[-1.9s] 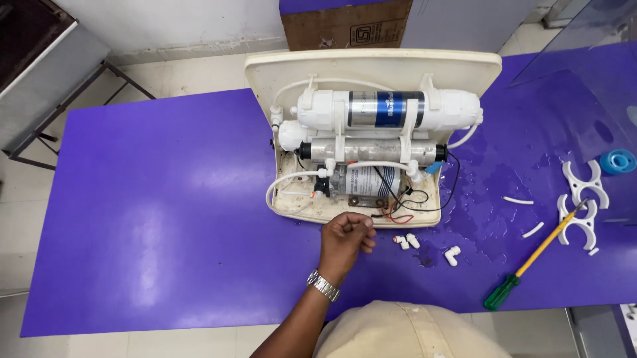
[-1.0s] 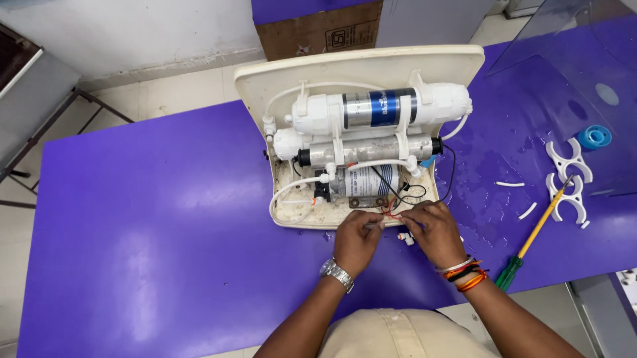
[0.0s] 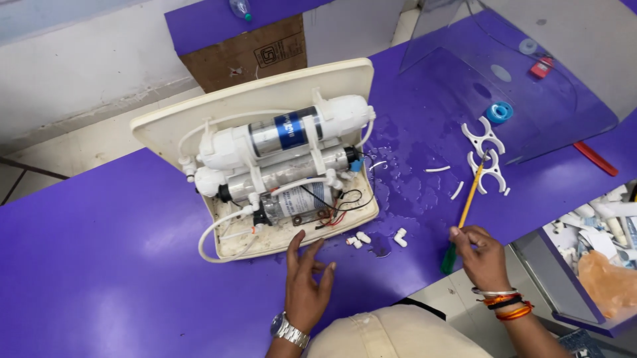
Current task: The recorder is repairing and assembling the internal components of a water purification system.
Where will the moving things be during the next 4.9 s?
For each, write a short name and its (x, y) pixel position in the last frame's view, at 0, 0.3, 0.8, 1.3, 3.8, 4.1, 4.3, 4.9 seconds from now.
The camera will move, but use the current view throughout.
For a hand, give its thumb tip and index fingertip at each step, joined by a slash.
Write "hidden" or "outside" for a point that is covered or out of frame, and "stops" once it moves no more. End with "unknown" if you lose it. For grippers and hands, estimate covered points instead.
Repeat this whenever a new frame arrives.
translucent plastic purifier cover: (518, 65) (518, 65) (518, 65) (518, 65) hidden (276, 82) (174, 199) (214, 280)
left hand: (332, 268)/(322, 241) (341, 263)/(333, 240) (349, 262)/(342, 239) (339, 272)/(335, 250) (212, 289)/(206, 277) (1, 352)/(24, 312) outside outside
right hand: (452, 232)/(454, 246) (447, 230)/(449, 231) (434, 244)/(434, 243) (419, 267)/(420, 266) unknown

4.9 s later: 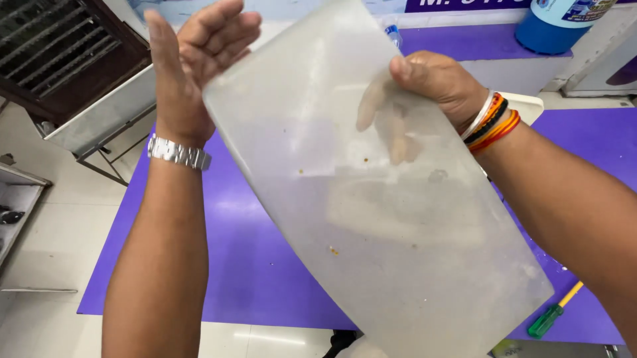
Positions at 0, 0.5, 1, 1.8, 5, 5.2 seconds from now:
translucent plastic purifier cover: (378, 194) (435, 224) (450, 211) (413, 168) (399, 166) (405, 169)
left hand: (154, 24)/outside (372, 85)/(338, 105) (334, 114)/(336, 127) (345, 81)/(332, 102) (321, 86)/(324, 94) (320, 91)/(323, 99)
right hand: (399, 55)/(373, 112) (417, 133)/(413, 157) outside/(581, 159) outside unknown

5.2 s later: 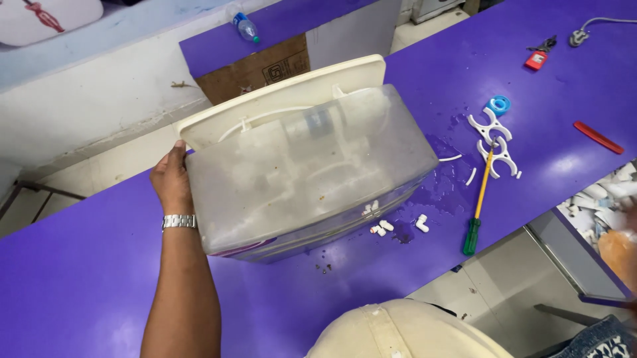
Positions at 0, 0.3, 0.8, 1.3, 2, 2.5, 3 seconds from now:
translucent plastic purifier cover: (309, 176) (310, 174) (320, 180) (324, 173) (315, 157) (324, 155) (323, 160)
left hand: (178, 144)/(188, 149) (172, 156)/(195, 164) (174, 186)/(207, 169) (155, 179)/(194, 162) (155, 147)/(194, 143) (147, 143)/(179, 137) (146, 151)/(183, 138)

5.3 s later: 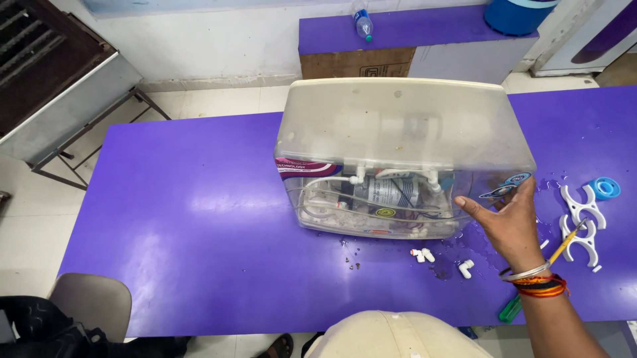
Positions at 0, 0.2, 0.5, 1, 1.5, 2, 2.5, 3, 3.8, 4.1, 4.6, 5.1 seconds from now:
right hand: (457, 200)/(507, 167) (457, 200)/(508, 165) (458, 199)/(508, 164) (496, 181)/(509, 154) (543, 87)/(497, 90) (506, 90)/(491, 93) (539, 187)/(547, 162) (339, 231)/(333, 210) (401, 279)/(396, 267) (453, 310)/(448, 305) (446, 320)/(441, 312) (485, 323)/(477, 315)

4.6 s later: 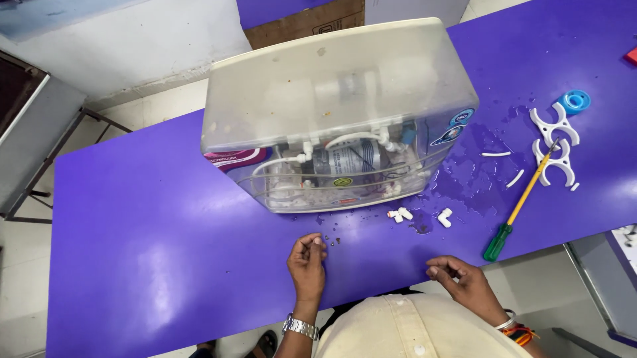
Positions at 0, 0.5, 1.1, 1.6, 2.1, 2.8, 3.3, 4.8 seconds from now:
left hand: (319, 239)/(321, 236) (357, 248)/(359, 243) (360, 265)/(359, 259) (336, 297)/(336, 291) (312, 348)/(314, 339) outside/(312, 353) (319, 307)/(320, 299) (301, 258)/(302, 252)
right hand: (433, 271)/(428, 265) (471, 266)/(463, 260) (480, 262)/(472, 255) (455, 301)/(449, 293) outside/(429, 356) outside/(413, 354) (429, 306)/(425, 295) (395, 271)/(394, 262)

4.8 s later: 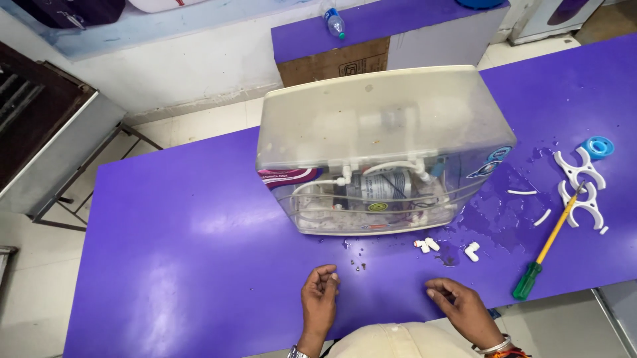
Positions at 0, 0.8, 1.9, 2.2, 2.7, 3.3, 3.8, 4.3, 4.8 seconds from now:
small metal screws: (358, 266) (358, 266) (358, 266) (358, 266) (358, 266) hidden hidden hidden (457, 255)
left hand: (336, 275)/(336, 269) (314, 260)/(280, 245) (354, 136)/(327, 86) (350, 117)/(322, 73) (352, 117)/(324, 74) (351, 123)/(323, 78) (351, 124)/(324, 77) (353, 123)/(323, 78) (357, 124)/(329, 78)
right hand: (430, 295)/(427, 286) (518, 215)/(556, 184) (462, 247)/(458, 233) (516, 157)/(545, 120) (443, 275)/(445, 260) (367, 270)/(356, 249) (363, 273)/(357, 268) (369, 269)/(364, 266) (461, 250)/(452, 247)

